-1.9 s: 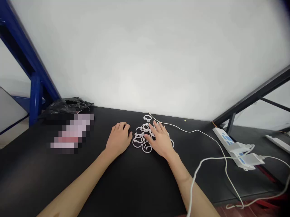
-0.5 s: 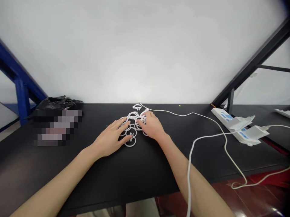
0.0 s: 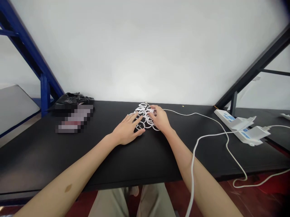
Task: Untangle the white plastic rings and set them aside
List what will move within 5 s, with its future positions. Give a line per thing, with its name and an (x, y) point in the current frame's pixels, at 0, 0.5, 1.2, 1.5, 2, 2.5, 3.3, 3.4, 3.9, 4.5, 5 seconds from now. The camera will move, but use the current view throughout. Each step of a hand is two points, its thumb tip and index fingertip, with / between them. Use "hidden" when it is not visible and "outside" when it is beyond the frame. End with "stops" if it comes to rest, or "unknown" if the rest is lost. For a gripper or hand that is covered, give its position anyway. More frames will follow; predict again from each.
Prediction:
pile of white plastic rings: (145, 117) (147, 120) (142, 120) (139, 121) (139, 118) stops
white plastic ring: hidden hidden hidden hidden (137, 127) (136, 122) (136, 124) (136, 124) (136, 123) (134, 122) (134, 120)
left hand: (144, 130)/(143, 116) (141, 121)/(140, 115) (128, 121)/(134, 118) (127, 120)/(132, 119) (128, 120)/(133, 120) (137, 120)/(137, 120) (136, 123)/(137, 125) (136, 123)/(137, 125) (136, 122)/(136, 123) (134, 118)/(135, 122) (140, 123)/(137, 115)
right hand: (149, 113)/(149, 107) (154, 117)/(151, 110) (153, 114)/(154, 113) (147, 122)/(142, 118) (140, 128)/(135, 127) (140, 118)/(138, 118) (139, 121)/(138, 122) (139, 121)/(138, 122) (139, 120)/(138, 121) (138, 116)/(138, 116) (141, 117)/(138, 116)

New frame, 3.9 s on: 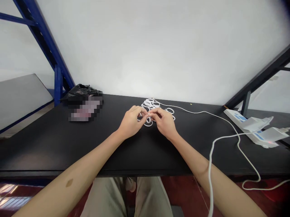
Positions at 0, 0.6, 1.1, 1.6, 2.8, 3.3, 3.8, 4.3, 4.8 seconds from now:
white plastic ring: (148, 116) (146, 115) (145, 113) (144, 113) (107, 103) stops
left hand: (147, 116)/(147, 116) (144, 111)/(145, 115) (150, 116)/(147, 109) (147, 117)/(146, 110) (129, 109)/(129, 105) (140, 115)/(140, 115) (141, 116)/(138, 115) (136, 114)/(141, 116) (137, 115)/(140, 116)
right hand: (150, 113)/(148, 115) (149, 109)/(148, 109) (151, 111)/(148, 110) (150, 112)/(146, 109) (148, 120)/(145, 117) (151, 120)/(147, 117) (149, 119)/(145, 117) (146, 117)/(142, 114) (147, 116)/(142, 115)

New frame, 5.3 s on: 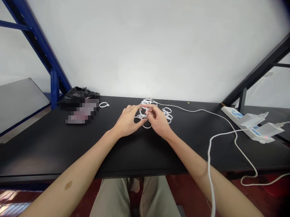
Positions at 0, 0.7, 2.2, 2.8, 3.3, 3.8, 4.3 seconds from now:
white plastic ring: (143, 112) (141, 112) (143, 110) (111, 104) (110, 110) stops
white plastic ring: hidden (147, 124) (147, 124) (147, 124) (146, 119) (142, 120) (138, 118)
left hand: (145, 119)/(144, 107) (142, 118)/(143, 104) (138, 113)/(140, 104) (115, 105)/(112, 100) (113, 110)/(111, 108) (126, 109)/(126, 103) (142, 122)/(141, 116)
right hand: (148, 113)/(143, 106) (147, 114)/(141, 111) (150, 110)/(147, 109) (150, 120)/(145, 117) (148, 115)/(145, 116) (143, 115)/(144, 114) (143, 113)/(142, 114)

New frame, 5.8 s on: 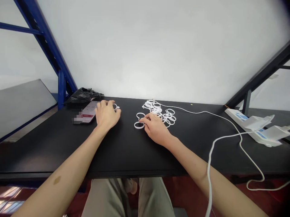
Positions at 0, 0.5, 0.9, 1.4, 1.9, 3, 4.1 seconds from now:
white plastic ring: (140, 116) (141, 116) (142, 118) (143, 118) (143, 119) (120, 110) (120, 110)
left hand: (117, 108)/(115, 102) (142, 117)/(141, 114) (146, 125)/(145, 120) (145, 123)/(143, 117) (147, 126)/(145, 120) (139, 126)/(147, 118) (146, 128)/(145, 120)
right hand: (146, 124)/(140, 122) (145, 124)/(141, 124) (148, 120)/(142, 118) (144, 118)/(142, 115) (145, 117)/(143, 120) (142, 125)/(141, 126) (141, 121)/(142, 121)

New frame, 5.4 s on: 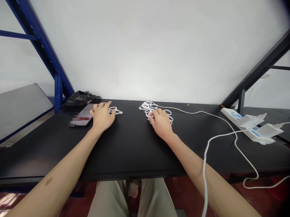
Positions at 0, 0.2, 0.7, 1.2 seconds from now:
left hand: (113, 109)/(111, 103) (125, 112)/(127, 105) (135, 119)/(137, 118) (138, 121)/(139, 118)

